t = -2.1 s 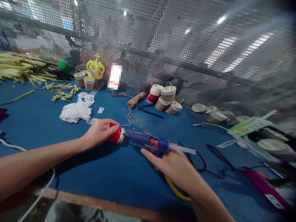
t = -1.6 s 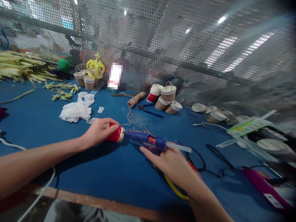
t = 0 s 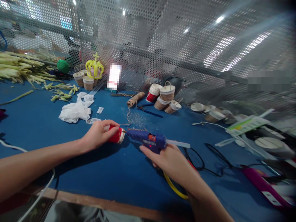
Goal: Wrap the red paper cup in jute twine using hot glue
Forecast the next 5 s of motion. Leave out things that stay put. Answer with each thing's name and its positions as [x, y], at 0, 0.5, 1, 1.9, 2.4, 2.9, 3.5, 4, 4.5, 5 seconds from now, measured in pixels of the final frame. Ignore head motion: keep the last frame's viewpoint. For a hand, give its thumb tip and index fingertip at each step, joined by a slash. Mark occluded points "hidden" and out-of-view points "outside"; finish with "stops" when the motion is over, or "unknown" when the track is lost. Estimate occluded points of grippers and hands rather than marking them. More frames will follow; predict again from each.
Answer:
blue hot glue gun: [148, 139] [148, 139] [149, 140] [150, 143] [149, 144] [148, 146] [148, 145] [150, 142] [149, 138] [148, 136]
right hand: [143, 145]/[147, 154] [143, 144]/[147, 153] [142, 146]/[146, 154] [144, 147]/[147, 155] [144, 148]/[149, 158] [144, 151]/[148, 159] [144, 149]/[151, 159] [145, 146]/[145, 150] [144, 143]/[147, 151] [143, 142]/[153, 155]

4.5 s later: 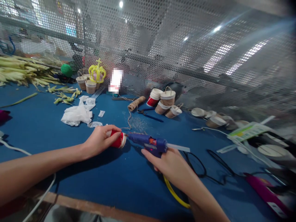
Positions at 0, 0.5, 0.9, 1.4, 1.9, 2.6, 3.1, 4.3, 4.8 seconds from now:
red paper cup: [117, 139] [118, 140] [118, 140] [116, 138] [116, 138] [117, 136] [120, 141] [118, 148] [119, 151]
blue hot glue gun: [150, 143] [149, 141] [148, 141] [149, 148] [150, 147] [158, 123] [162, 130] stops
jute twine strand: [129, 124] [129, 124] [129, 124] [129, 124] [129, 124] [129, 124] [129, 123] [136, 133] [134, 134]
left hand: [118, 134]/[121, 133] [119, 134]/[121, 134] [119, 135]/[121, 134] [119, 131]/[119, 132] [119, 130]/[119, 132] [117, 133]/[121, 131] [121, 148]/[126, 146] [126, 140]/[124, 137] [124, 143]/[125, 140]
right hand: [144, 148]/[147, 156] [144, 147]/[153, 161] [142, 147]/[150, 159] [143, 153]/[147, 160] [143, 154]/[149, 162] [155, 123]/[162, 131] [126, 125]/[115, 136] [137, 124]/[138, 131] [135, 125]/[136, 133]

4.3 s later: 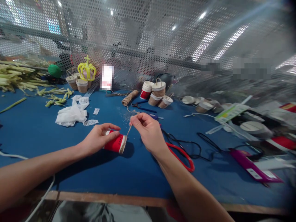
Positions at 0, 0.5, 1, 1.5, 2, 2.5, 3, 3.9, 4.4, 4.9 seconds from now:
red paper cup: [115, 142] [117, 143] [117, 144] [118, 143] [117, 142] [113, 133] [112, 129] [116, 128] [118, 129] [121, 143]
jute twine strand: [130, 125] [130, 126] [128, 128] [126, 127] [125, 127] [127, 120] [124, 120] [126, 118] [128, 119] [121, 117]
left hand: [122, 133]/[120, 131] [120, 135]/[121, 133] [119, 137]/[122, 135] [118, 137]/[122, 136] [118, 137]/[121, 136] [116, 123]/[116, 122] [113, 121]/[113, 118] [117, 131]/[121, 123] [120, 126]/[123, 119] [123, 140]/[126, 136]
right hand: [131, 117]/[132, 123] [129, 118]/[131, 125] [126, 121]/[129, 128] [124, 124]/[127, 131] [123, 126]/[128, 133] [126, 119]/[128, 127] [122, 131]/[122, 133] [126, 121]/[127, 128] [131, 120]/[131, 127] [126, 115]/[120, 123]

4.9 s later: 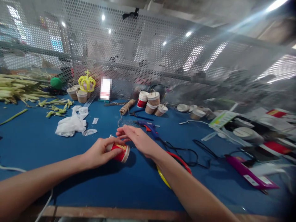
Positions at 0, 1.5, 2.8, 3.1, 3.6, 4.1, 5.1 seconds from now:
red paper cup: [119, 152] [116, 141] stops
blue hot glue gun: [150, 127] [153, 129] [143, 141] [143, 139] stops
left hand: [121, 149]/[124, 145] [115, 141]/[118, 137] [115, 135]/[118, 134] [115, 136]/[118, 134] [115, 137]/[117, 134] [115, 138]/[117, 134] [116, 139]/[118, 136]
right hand: [123, 124]/[117, 132] [146, 136]/[148, 143] [141, 148]/[145, 155] [141, 145]/[146, 153] [142, 144]/[149, 153] stops

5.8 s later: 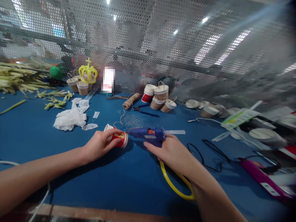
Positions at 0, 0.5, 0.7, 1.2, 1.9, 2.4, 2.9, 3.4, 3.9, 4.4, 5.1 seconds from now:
blue hot glue gun: [149, 134] [152, 136] [153, 137] [153, 140] [153, 138] [154, 140] [154, 141] [154, 143] [152, 146] [153, 143] [150, 135]
left hand: [118, 138]/[121, 133] [117, 143]/[122, 138] [117, 143]/[123, 138] [117, 142]/[122, 137] [118, 143]/[123, 137] [118, 143]/[123, 137] [118, 143]/[123, 137] [117, 142]/[122, 137] [117, 140]/[121, 135] [118, 140]/[121, 134] [118, 143]/[123, 139]
right hand: [146, 141]/[159, 155] [147, 143]/[154, 151] [148, 144]/[158, 154] [149, 147]/[160, 156] [149, 145]/[158, 155] [150, 147]/[159, 158] [151, 148]/[161, 159] [152, 149]/[163, 161] [149, 152]/[159, 163] [149, 149]/[160, 160] [146, 142]/[159, 154]

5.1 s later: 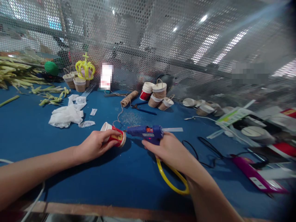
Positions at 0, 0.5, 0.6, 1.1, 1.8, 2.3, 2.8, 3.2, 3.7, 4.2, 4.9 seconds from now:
red paper cup: [116, 136] [114, 134] [115, 134] [117, 137] [114, 142] [116, 145] [115, 145] [114, 145] [110, 130] [111, 129] [116, 142]
blue hot glue gun: [148, 132] [157, 114] [155, 117] [156, 119] [158, 125] stops
jute twine strand: [118, 118] [118, 118] [118, 118] [118, 118] [131, 128] [129, 129] [128, 130] [126, 129] [125, 121] [124, 120] [119, 123]
left hand: [116, 141]/[120, 136] [114, 138]/[118, 132] [114, 140]/[119, 134] [116, 147]/[122, 142] [117, 138]/[120, 130] [117, 142]/[121, 134] [115, 144]/[120, 135] [114, 144]/[120, 136] [110, 125]/[112, 120] [112, 128]/[113, 117] [116, 143]/[122, 135]
right hand: [143, 139]/[155, 151] [154, 118]/[155, 125] [153, 118]/[156, 126] [137, 119]/[135, 129] [133, 117]/[133, 123] [129, 120]/[130, 126] [126, 123]/[127, 130] [122, 128]/[125, 134] [125, 121]/[125, 129] [120, 135]/[124, 137] [126, 121]/[116, 129]

